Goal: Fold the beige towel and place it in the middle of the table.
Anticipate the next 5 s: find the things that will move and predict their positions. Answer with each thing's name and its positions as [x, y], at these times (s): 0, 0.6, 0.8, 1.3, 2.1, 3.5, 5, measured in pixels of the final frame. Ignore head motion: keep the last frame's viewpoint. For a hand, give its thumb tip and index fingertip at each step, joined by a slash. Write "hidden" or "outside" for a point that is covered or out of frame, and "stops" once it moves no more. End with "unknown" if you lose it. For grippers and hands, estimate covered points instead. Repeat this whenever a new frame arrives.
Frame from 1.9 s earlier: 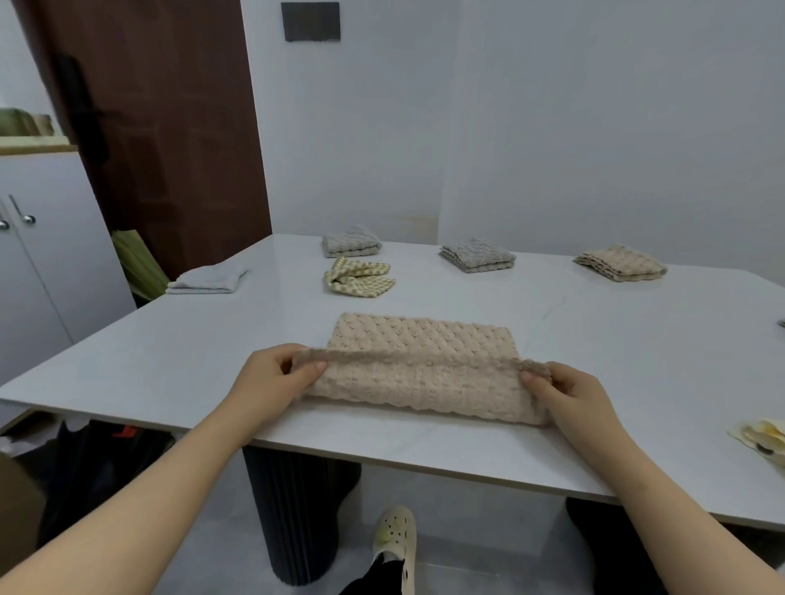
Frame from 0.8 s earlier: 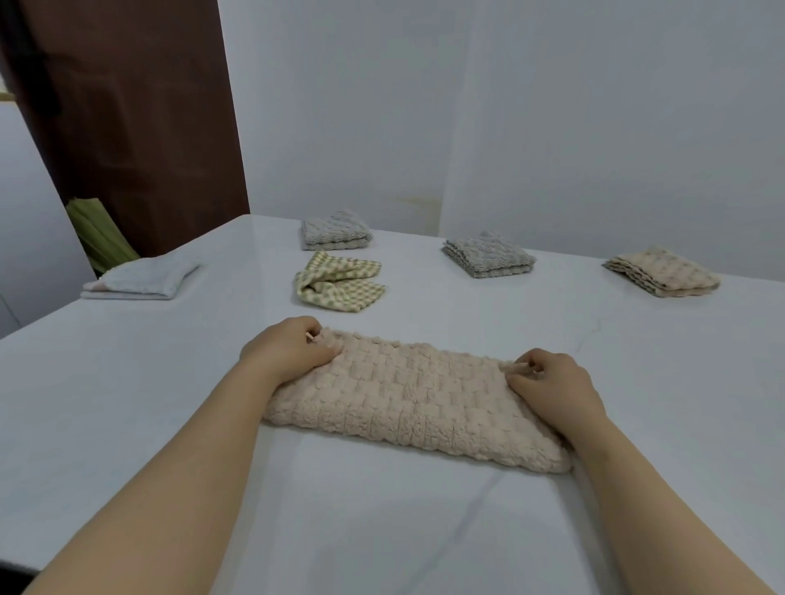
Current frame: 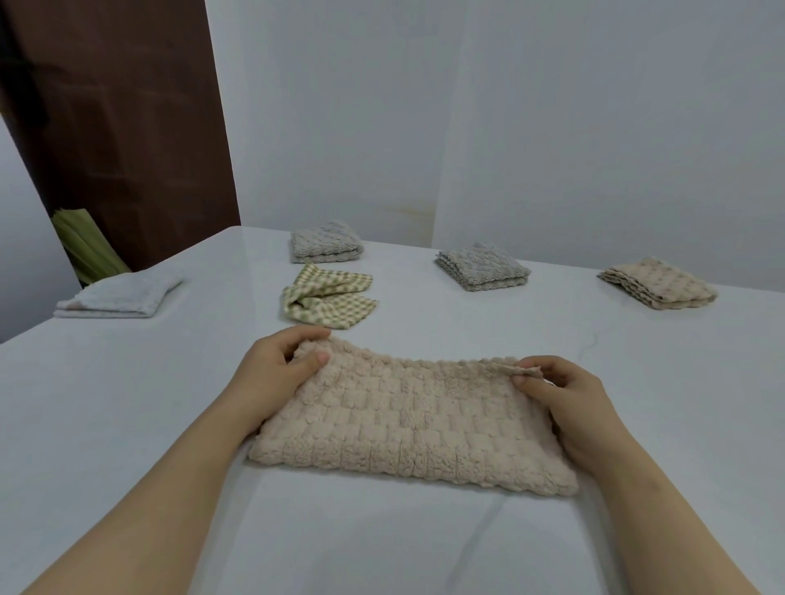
beige textured towel: [415, 417] [415, 413] [416, 403] [412, 400] [420, 392] [467, 388] [432, 387]
left hand: [329, 345]/[336, 328] [326, 359]/[321, 351] [317, 333]/[311, 341] [299, 300]/[297, 338] [329, 358]/[331, 331] [439, 378]/[423, 341] [412, 363]/[406, 330]
right hand: [512, 377]/[513, 370] [523, 363]/[525, 361] [533, 347]/[532, 353] [544, 334]/[551, 354] [518, 379]/[528, 341] [566, 364]/[579, 366] [450, 373]/[448, 345]

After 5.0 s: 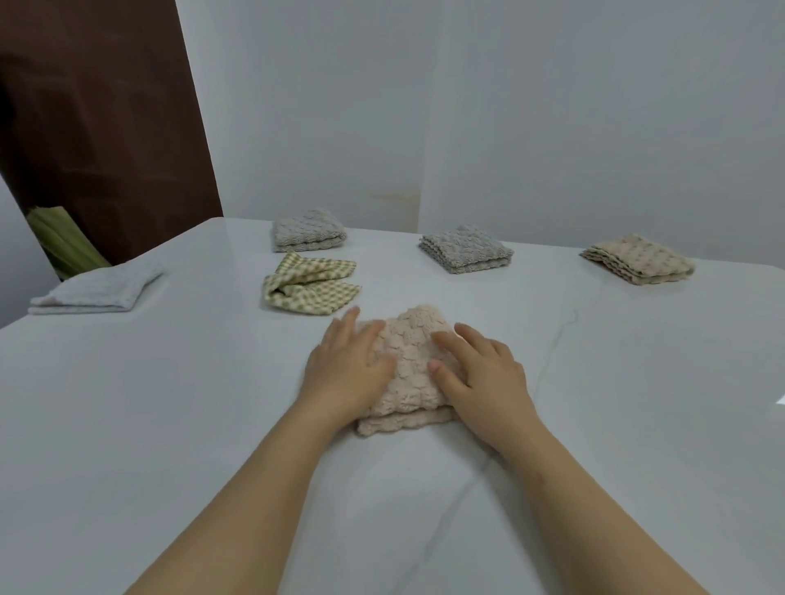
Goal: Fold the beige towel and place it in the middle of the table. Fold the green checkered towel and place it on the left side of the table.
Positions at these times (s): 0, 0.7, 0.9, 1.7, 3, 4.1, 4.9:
beige textured towel: [411, 368] [414, 371] [421, 384] [568, 588] [565, 501] stops
green checkered towel: [310, 285] [310, 285] [310, 285] [310, 285] [316, 284] [283, 354] [266, 409]
left hand: [392, 346]/[386, 313] [377, 348]/[369, 332] [383, 355]/[382, 344] [518, 567]/[516, 521] [297, 289]/[304, 287] [226, 324]/[215, 340] [246, 337]/[244, 356]
right hand: [429, 354]/[427, 327] [445, 351]/[455, 332] [467, 364]/[469, 345] [682, 591]/[692, 572] [309, 346]/[311, 338] [308, 377]/[320, 363] [276, 388]/[307, 377]

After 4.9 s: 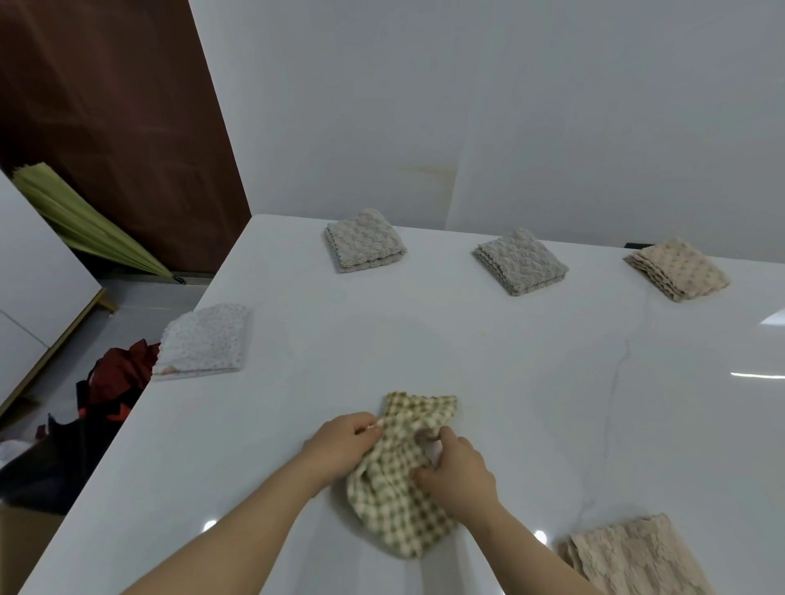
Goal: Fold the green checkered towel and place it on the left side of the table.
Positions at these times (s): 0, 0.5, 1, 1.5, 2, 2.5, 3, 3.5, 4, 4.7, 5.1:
green checkered towel: [399, 472] [398, 463] [397, 436] [407, 372] [408, 368] [409, 386] [412, 394] [415, 391] [405, 400] [405, 435] [402, 423]
left hand: [380, 422]/[385, 444] [336, 418]/[331, 413] [355, 366]/[355, 373] [370, 362]/[360, 341] [408, 436]/[388, 403] [366, 444]/[372, 433] [357, 451]/[365, 458] [328, 403]/[341, 402] [329, 415]/[325, 422] [332, 402]/[329, 410] [338, 372]/[334, 380]
right hand: [413, 465]/[427, 443] [436, 461]/[445, 446] [430, 411]/[424, 406] [434, 394]/[439, 387] [417, 447]/[422, 424] [438, 468]/[437, 449] [442, 498]/[444, 478] [486, 463]/[477, 458] [479, 444]/[480, 464] [479, 437]/[484, 457] [474, 390]/[468, 401]

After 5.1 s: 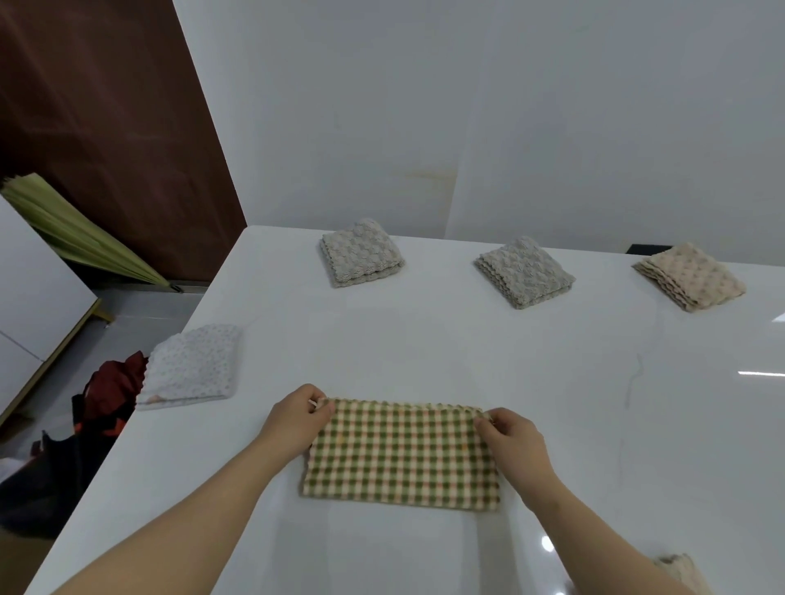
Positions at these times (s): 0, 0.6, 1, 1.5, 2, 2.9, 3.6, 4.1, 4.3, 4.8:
green checkered towel: [401, 454] [402, 447] [401, 447] [401, 459] [418, 466] [444, 476] [389, 482] [396, 477] [398, 472] [399, 480]
left hand: [332, 398]/[329, 407] [334, 392]/[330, 402] [340, 403]/[334, 383] [384, 480]/[361, 476] [457, 510]/[438, 442] [411, 467]/[424, 458] [369, 472]/[377, 467] [368, 467]/[378, 439] [383, 460]/[393, 426] [372, 484]/[370, 445]
right hand: [477, 416]/[471, 428] [475, 405]/[473, 415] [463, 424]/[493, 423] [472, 464]/[490, 485] [489, 494]/[501, 509] [499, 464]/[499, 470] [388, 480]/[386, 483] [427, 466]/[427, 457] [423, 457]/[433, 442] [425, 471]/[437, 456]

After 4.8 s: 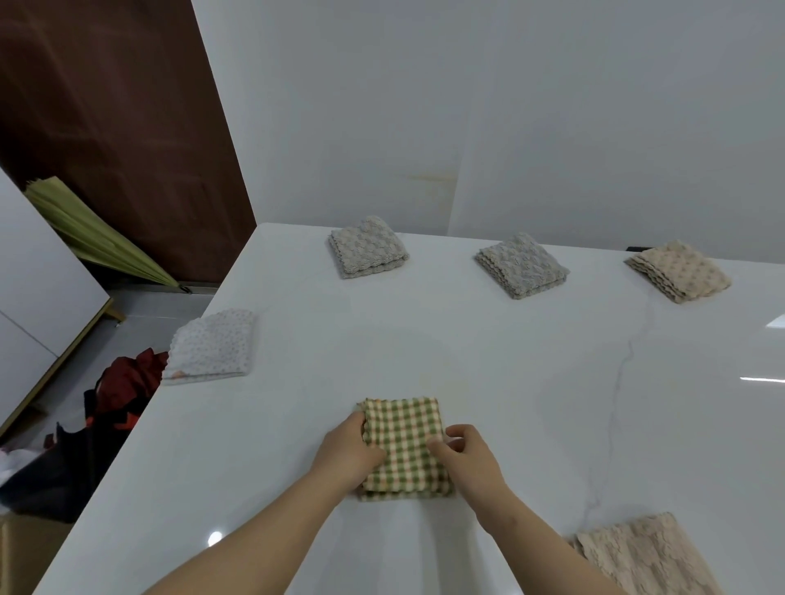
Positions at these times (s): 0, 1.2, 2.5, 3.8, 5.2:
green checkered towel: [405, 447] [392, 463] [349, 587] [356, 577] [352, 559]
left hand: [380, 450]/[378, 417] [361, 462]/[350, 465] outside [311, 550]/[303, 544] outside/[321, 514]
right hand: [428, 438]/[440, 426] [425, 466]/[427, 484] outside outside outside/[391, 548]

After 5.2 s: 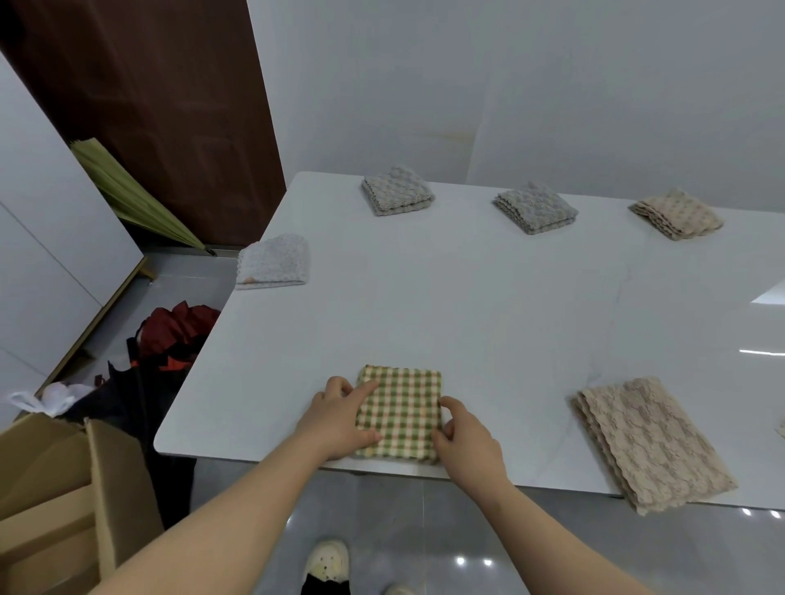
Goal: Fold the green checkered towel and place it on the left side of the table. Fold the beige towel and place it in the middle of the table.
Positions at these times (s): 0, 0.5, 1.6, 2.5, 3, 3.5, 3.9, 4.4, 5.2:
beige textured towel: [653, 443] [653, 443] [653, 443] [621, 444] [607, 415] [593, 399] [599, 399] [593, 395] [607, 404]
green checkered towel: [400, 412] [399, 404] [381, 396] stops
left hand: [384, 429]/[378, 373] [382, 416]/[379, 362] [473, 369]/[480, 367] [614, 418]/[583, 386] [595, 407]/[576, 372] [581, 401]/[574, 370] [589, 402]/[581, 367] [582, 397]/[577, 369] [609, 357]/[608, 351]
right hand: [436, 425]/[434, 394] [434, 416]/[432, 385] [510, 382]/[503, 374] [667, 419]/[668, 391] [660, 409]/[654, 376] [634, 410]/[627, 375] [647, 415]/[648, 379] [640, 409]/[638, 387] [649, 389]/[654, 375]

